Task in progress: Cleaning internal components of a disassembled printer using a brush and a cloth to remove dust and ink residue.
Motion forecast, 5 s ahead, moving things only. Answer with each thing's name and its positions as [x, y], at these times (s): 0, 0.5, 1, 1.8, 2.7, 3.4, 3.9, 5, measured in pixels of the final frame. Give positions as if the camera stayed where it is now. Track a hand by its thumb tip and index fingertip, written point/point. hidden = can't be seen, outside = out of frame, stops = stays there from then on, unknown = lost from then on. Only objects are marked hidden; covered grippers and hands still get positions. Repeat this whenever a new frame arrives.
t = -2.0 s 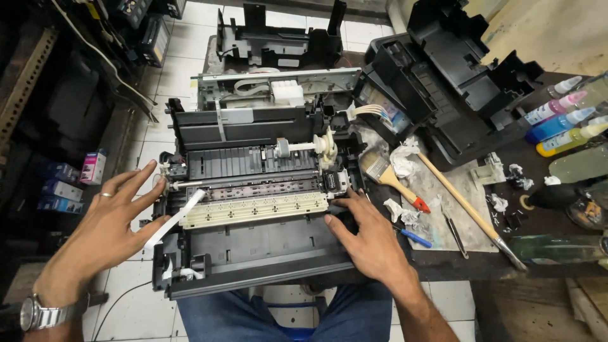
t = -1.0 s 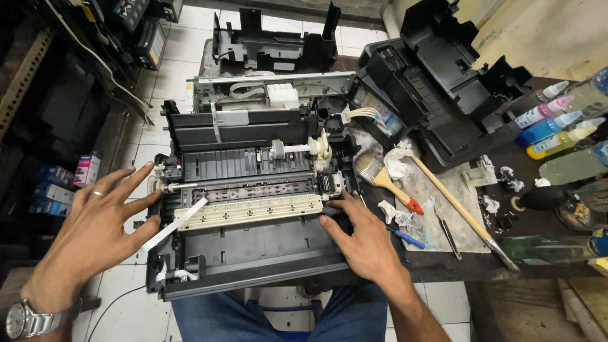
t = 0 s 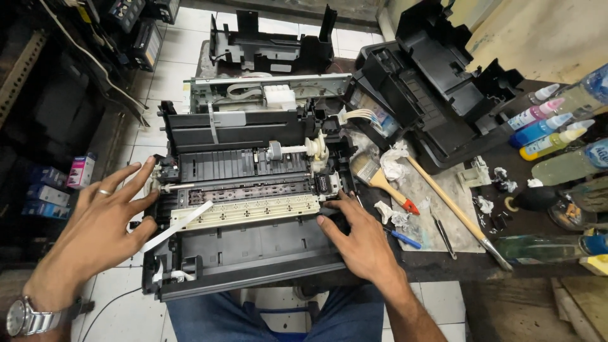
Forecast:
right hand: [321, 218]/[326, 204] [321, 218]/[327, 203] [320, 218]/[326, 204] [320, 195]/[327, 169] [320, 198]/[322, 160] [319, 199]/[322, 160] [318, 199]/[317, 156] [315, 197]/[325, 162]

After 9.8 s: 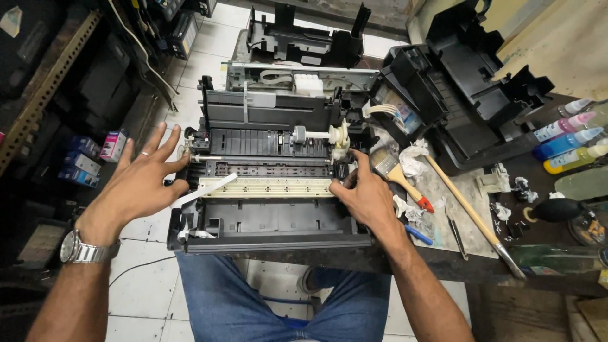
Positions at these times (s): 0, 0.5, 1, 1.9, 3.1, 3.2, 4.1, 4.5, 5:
small crumpled white tissue: [407, 211] [407, 211] [407, 211] [407, 211] [407, 211] [408, 208] [344, 164] [327, 156] [325, 158]
right hand: [335, 185]/[352, 151] [336, 184]/[352, 151] [335, 184]/[352, 151] [335, 185]/[353, 151] [423, 215]/[426, 197] [411, 222]/[415, 200] [348, 169]/[347, 158] [325, 159]/[327, 151] [329, 163]/[323, 162]

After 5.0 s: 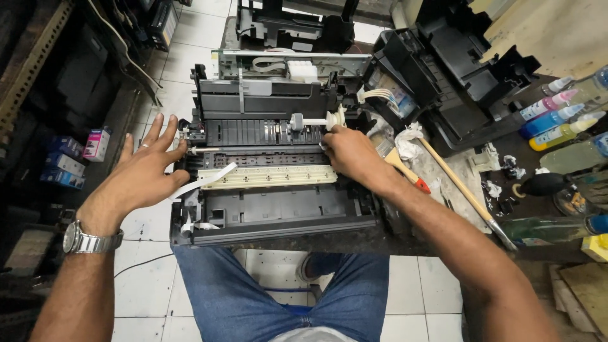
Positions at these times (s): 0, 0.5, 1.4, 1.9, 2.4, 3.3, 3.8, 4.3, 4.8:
small crumpled white tissue: [325, 144] [329, 140] [337, 138] [336, 143] [324, 142] [345, 136] [330, 143] [324, 145] [349, 131]
right hand: [328, 149]/[322, 148] [334, 142]/[330, 145] [340, 138]/[337, 134] [339, 151]/[337, 142] [330, 150]/[323, 153] [349, 144]/[345, 132] [332, 150]/[329, 143] [328, 153]/[325, 157] [351, 137]/[347, 130]

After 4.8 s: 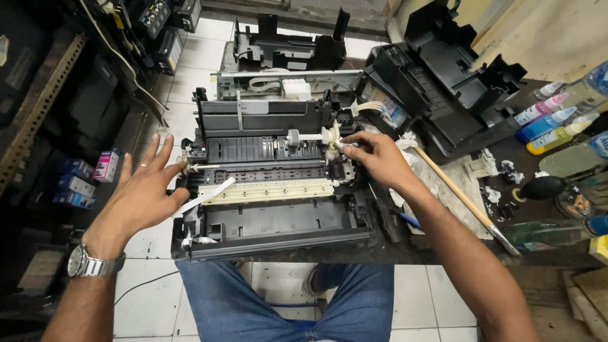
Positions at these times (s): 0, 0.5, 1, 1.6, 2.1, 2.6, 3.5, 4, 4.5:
small crumpled white tissue: [341, 144] [338, 149] [316, 159] [322, 156] [348, 146] [326, 155] [397, 196] stops
right hand: [343, 150]/[339, 144] [344, 154]/[338, 144] [316, 165]/[315, 161] [323, 162]/[321, 159] [352, 150]/[349, 144] [327, 161]/[327, 158] [426, 183]/[429, 176] [376, 240]/[383, 227] [356, 242]/[364, 223]

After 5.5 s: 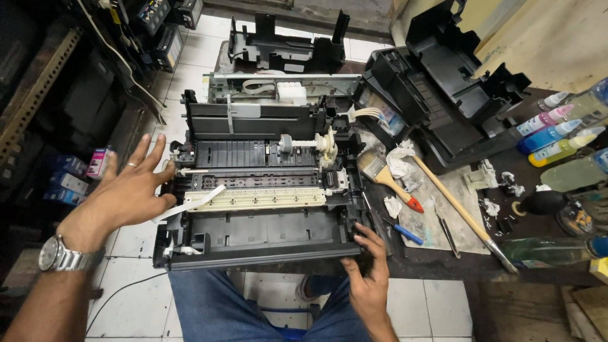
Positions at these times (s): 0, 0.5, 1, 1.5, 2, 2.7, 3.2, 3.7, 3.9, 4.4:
left hand: [170, 201]/[175, 167] [167, 202]/[174, 178] [171, 200]/[175, 168] [169, 200]/[175, 173] [166, 195]/[178, 182] [169, 200]/[173, 182] [169, 200]/[172, 173] [168, 201]/[172, 168] [169, 202]/[173, 183] [164, 201]/[176, 183]

